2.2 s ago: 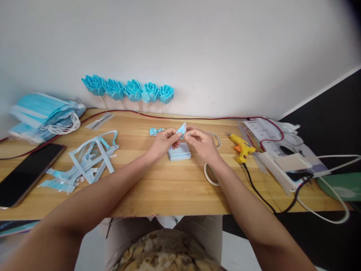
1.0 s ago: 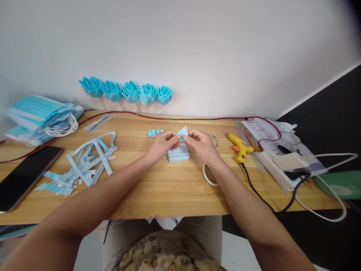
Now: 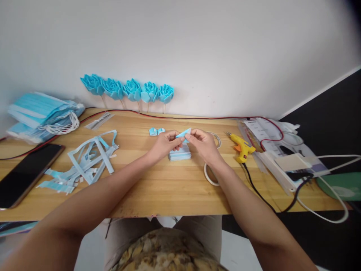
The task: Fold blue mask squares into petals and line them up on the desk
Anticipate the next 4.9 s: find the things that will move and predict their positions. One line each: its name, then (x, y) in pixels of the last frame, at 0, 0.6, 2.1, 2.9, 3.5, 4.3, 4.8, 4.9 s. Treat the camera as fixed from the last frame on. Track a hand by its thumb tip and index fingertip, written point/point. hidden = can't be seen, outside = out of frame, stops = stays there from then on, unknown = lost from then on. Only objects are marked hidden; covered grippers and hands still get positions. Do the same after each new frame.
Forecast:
right hand: (186, 135)/(187, 139) (188, 135)/(185, 136) (191, 131)/(188, 135) (190, 131)/(186, 132) (186, 136)/(187, 140) stops

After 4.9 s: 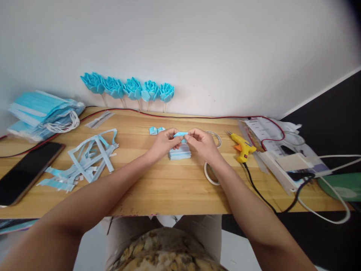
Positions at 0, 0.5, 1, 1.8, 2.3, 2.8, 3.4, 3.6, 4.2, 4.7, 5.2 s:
right hand: (185, 136)/(187, 140) (185, 136)/(187, 140) (219, 113)/(214, 118) (206, 150)/(204, 148) (209, 147)/(208, 148) (203, 134)/(199, 136) (192, 138)/(187, 137) (191, 139)/(187, 138) (190, 139)/(186, 138) (188, 142)/(184, 137) (184, 145)/(183, 131)

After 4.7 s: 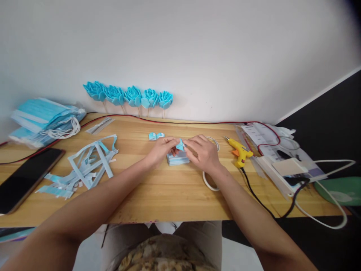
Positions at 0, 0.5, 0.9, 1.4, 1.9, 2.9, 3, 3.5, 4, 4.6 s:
folded blue mask petal: (180, 145) (181, 145) (181, 146) (186, 139) (187, 140) (185, 142) (184, 141) (185, 133) (174, 142) (172, 144)
left hand: (182, 140)/(180, 148) (181, 139)/(179, 147) (182, 139)/(177, 148) (186, 143)/(180, 148) (185, 144)/(180, 148) (186, 146)/(180, 152) (185, 145)/(179, 150) (186, 139)/(180, 145) (176, 148)/(170, 154) (174, 150)/(168, 156)
right hand: (186, 148)/(182, 143) (182, 151)/(182, 137) (187, 147)/(183, 135) (188, 144)/(188, 130) (189, 145)/(186, 132) (205, 132)/(200, 126) (207, 132)/(201, 127) (203, 148)/(200, 148) (201, 150)/(198, 149) (202, 152)/(200, 154)

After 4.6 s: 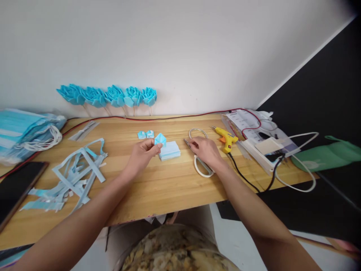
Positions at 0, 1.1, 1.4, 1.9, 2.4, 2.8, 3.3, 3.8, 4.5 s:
folded blue mask petal: (160, 140) (162, 142) (161, 142) (163, 143) (161, 142) (161, 145) (164, 145) (167, 145) (165, 142)
right hand: (192, 144)/(190, 146) (173, 140)/(169, 141) (172, 141)/(169, 144) (173, 142)/(168, 143) (171, 144)/(166, 144) (168, 148)/(162, 144) (168, 143)/(164, 136) (171, 141)/(166, 134) (168, 146)/(165, 133)

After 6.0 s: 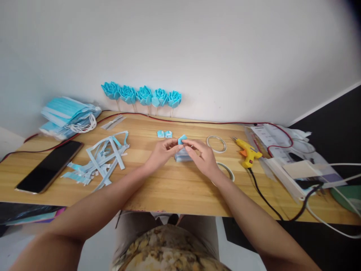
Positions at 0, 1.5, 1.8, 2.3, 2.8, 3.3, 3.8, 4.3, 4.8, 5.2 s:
folded blue mask petal: (182, 140) hidden hidden hidden (146, 130) stops
folded blue mask petal: (161, 134) (161, 134) (162, 135) (163, 133) (178, 136) (161, 132) (152, 130) (152, 130) (152, 130) hidden
left hand: (184, 146)/(184, 145) (158, 132)/(158, 131) (163, 135)/(161, 134) (160, 131)/(160, 135) (174, 139)/(166, 143) (137, 125)/(138, 123) (136, 126)/(137, 124) (143, 129)/(145, 127) (153, 133)/(154, 131) (159, 136)/(157, 129)
right hand: (187, 148)/(182, 143) (200, 139)/(193, 138) (199, 140)/(193, 138) (200, 140)/(193, 138) (192, 136)/(185, 138) (165, 129)/(165, 132) (159, 125)/(159, 127) (171, 129)/(171, 130) (168, 129)/(167, 131) (162, 126)/(163, 128)

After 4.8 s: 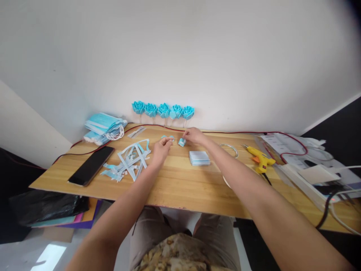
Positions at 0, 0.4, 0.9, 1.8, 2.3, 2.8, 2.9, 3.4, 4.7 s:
folded blue mask petal: (165, 138) (165, 138) (165, 138) (165, 138) (165, 138) (165, 138) (165, 138) (164, 138) (171, 133)
folded blue mask petal: (171, 139) hidden hidden (171, 139) (171, 138) (170, 138) (170, 138) (171, 138) (181, 138)
left hand: (173, 140)/(173, 139) (179, 142)/(176, 137) (176, 142)/(173, 136) (159, 134)/(158, 131) (159, 135)/(159, 132) (156, 134)/(158, 130) (159, 131)/(163, 127) (161, 140)/(162, 140) (169, 135)/(170, 137)
right hand: (183, 138)/(183, 140) (180, 134)/(181, 136) (183, 139)/(181, 137) (173, 139)/(171, 135) (173, 139)/(173, 137) (172, 134)/(170, 133) (171, 134)/(170, 135) (174, 135)/(173, 136) (184, 135)/(182, 134)

